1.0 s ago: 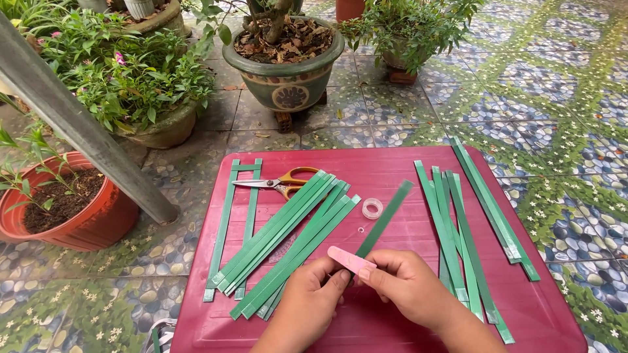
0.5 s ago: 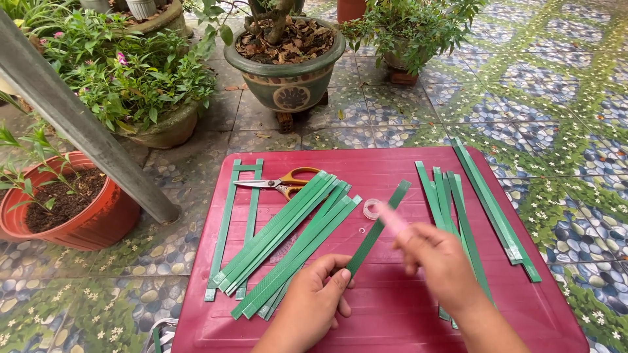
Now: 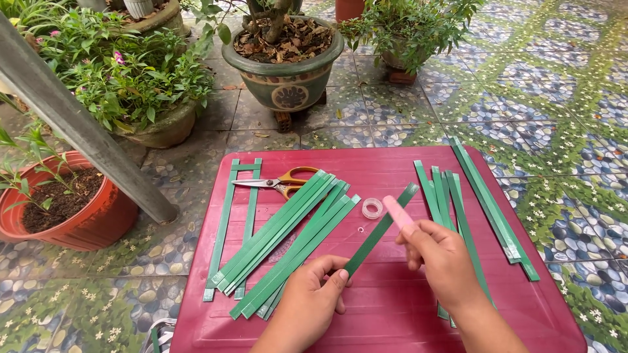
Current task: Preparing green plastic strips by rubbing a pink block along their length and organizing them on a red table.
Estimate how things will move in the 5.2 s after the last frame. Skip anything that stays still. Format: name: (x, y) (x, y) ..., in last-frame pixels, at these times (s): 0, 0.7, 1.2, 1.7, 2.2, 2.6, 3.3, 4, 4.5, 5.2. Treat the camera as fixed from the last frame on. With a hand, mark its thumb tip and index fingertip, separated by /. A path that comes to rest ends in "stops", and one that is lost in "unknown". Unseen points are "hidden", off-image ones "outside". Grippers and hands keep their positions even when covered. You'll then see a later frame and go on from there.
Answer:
green plastic strip: (378, 231) (379, 231) (369, 232) (398, 227) (393, 208) (413, 222) (349, 228) (285, 269) (299, 265) (314, 282)
pink block: (401, 217) (363, 251) (388, 221) (416, 203) (387, 222) (441, 207) (418, 221) (424, 213) (363, 262) (341, 306)
left hand: (344, 273)/(357, 271) (346, 275)/(355, 270) (341, 273)/(354, 268) (347, 281)/(361, 279) (342, 271)/(352, 267) (353, 272)/(358, 265) (268, 231)/(281, 235) (233, 261)/(255, 256) (241, 245)/(261, 243) (257, 233)/(274, 229)
right hand: (409, 227)/(399, 247) (371, 262)/(363, 276) (392, 234)/(379, 242) (417, 218)/(401, 221) (392, 234)/(378, 243) (452, 221)/(439, 227) (435, 235)/(419, 249) (439, 229)/(424, 240) (374, 267)/(371, 290) (349, 313)/(371, 327)

